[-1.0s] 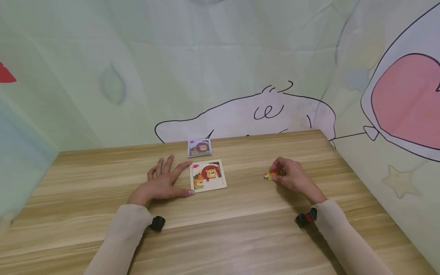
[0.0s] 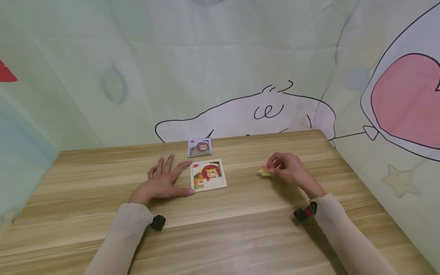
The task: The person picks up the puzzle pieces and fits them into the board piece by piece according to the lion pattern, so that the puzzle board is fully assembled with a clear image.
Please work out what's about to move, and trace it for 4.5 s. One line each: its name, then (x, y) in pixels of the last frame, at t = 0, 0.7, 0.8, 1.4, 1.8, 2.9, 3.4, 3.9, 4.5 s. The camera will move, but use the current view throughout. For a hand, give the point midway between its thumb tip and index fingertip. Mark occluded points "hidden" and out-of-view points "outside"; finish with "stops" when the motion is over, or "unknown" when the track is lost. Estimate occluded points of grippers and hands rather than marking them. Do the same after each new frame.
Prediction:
orange and green puzzle piece: (265, 172) (254, 166) (252, 166) (240, 166) (233, 168) (219, 175) (215, 178) (211, 181) (209, 182)
right hand: (261, 169) (249, 164) (248, 164) (236, 165) (229, 166) (215, 170) (211, 173) (208, 176) (205, 178)

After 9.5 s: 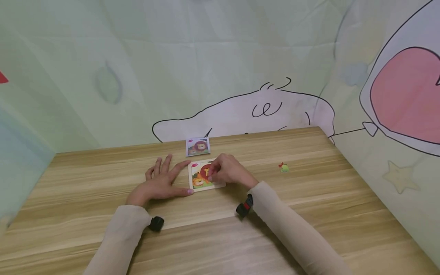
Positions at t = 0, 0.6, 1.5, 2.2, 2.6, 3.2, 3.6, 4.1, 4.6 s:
right hand: (202, 178) (203, 172) (203, 174) (203, 173) (210, 168) (223, 162) (232, 158) (244, 155) (258, 155)

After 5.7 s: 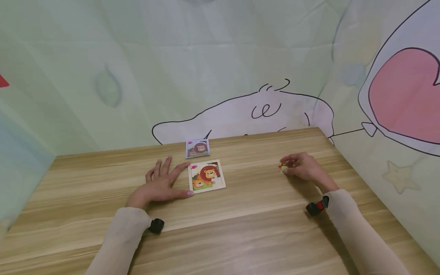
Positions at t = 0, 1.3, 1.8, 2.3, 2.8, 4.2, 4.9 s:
green and red puzzle piece: (283, 167) (279, 165) (272, 166) (264, 166) (253, 166) (234, 171) (224, 175)
right hand: (273, 166) (272, 162) (265, 162) (256, 162) (247, 162) (227, 166) (217, 170)

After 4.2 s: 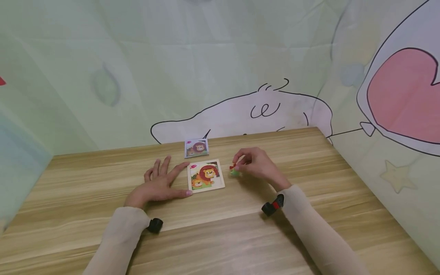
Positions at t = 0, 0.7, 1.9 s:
green and red puzzle piece: (234, 171) (223, 175) (217, 181)
right hand: (226, 166) (216, 169) (208, 175)

